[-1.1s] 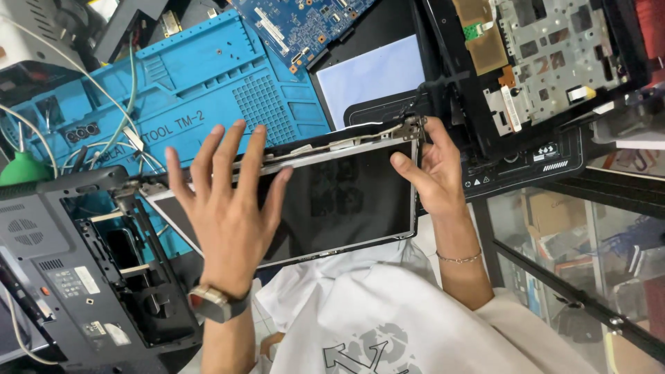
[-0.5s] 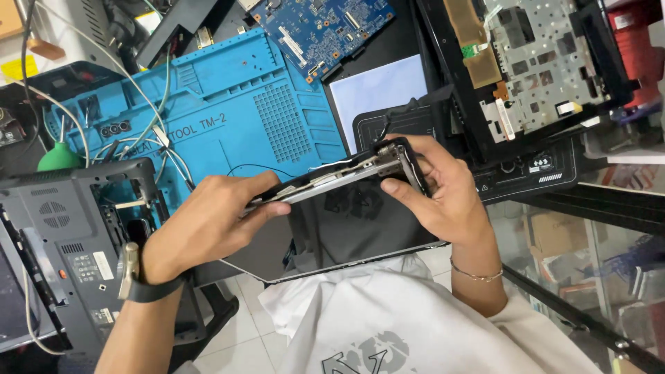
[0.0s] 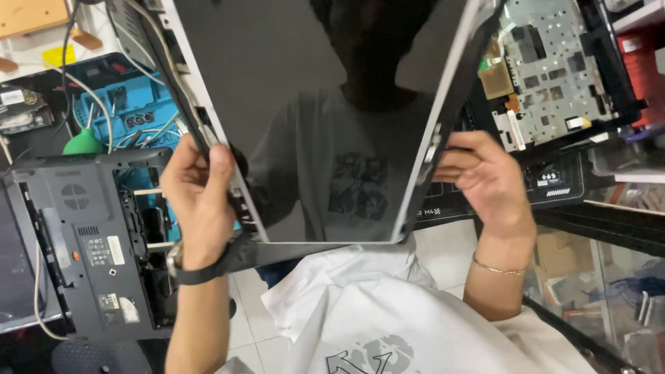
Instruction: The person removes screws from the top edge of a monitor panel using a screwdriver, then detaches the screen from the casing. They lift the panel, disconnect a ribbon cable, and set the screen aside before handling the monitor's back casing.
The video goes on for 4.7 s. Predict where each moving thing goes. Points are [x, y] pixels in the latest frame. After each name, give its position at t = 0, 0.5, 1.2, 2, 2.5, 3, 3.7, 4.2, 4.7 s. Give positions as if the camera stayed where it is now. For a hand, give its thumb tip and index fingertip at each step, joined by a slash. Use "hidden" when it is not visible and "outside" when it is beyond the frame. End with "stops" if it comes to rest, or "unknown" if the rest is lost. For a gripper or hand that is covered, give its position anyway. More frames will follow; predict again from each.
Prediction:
laptop LCD screen assembly: [327, 99] [316, 119] [338, 143] [342, 143] [334, 141] [341, 134] hidden hidden hidden
black laptop bottom casing: [96, 245] [96, 245] [96, 245] [116, 259] [42, 295] [195, 198] [326, 115] [338, 107] [335, 110]
left hand: [222, 148]/[224, 152] [254, 174]/[251, 156] [168, 233]/[197, 209] [196, 277]/[175, 280] [98, 340]/[97, 350] [240, 315]/[211, 316] [310, 224]/[303, 207] [182, 165]/[172, 147] [227, 164]/[223, 159]
right hand: [494, 191]/[448, 145] [418, 167]/[430, 124] [422, 122]/[413, 106] [407, 117]/[407, 102] [399, 123]/[422, 98] [391, 121]/[415, 94] [433, 126]/[422, 110] [442, 118]/[431, 105] [441, 119]/[428, 106]

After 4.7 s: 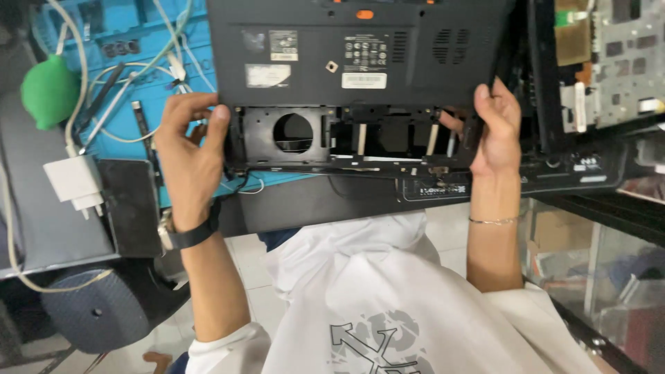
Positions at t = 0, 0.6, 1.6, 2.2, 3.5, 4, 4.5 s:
black laptop bottom casing: [355, 60] [356, 75] [348, 66] [351, 64] [344, 60] [332, 123] [344, 104]
left hand: [228, 111]/[223, 105] [226, 117]/[221, 112] [217, 115]/[206, 109] [189, 97]/[184, 93] outside/[98, 14] outside/[253, 4] unknown
right hand: [481, 84]/[466, 68] [471, 106]/[458, 90] [476, 125]/[471, 90] [485, 131]/[488, 76] [412, 224]/[399, 157] [532, 148]/[491, 97] [463, 101]/[464, 89]

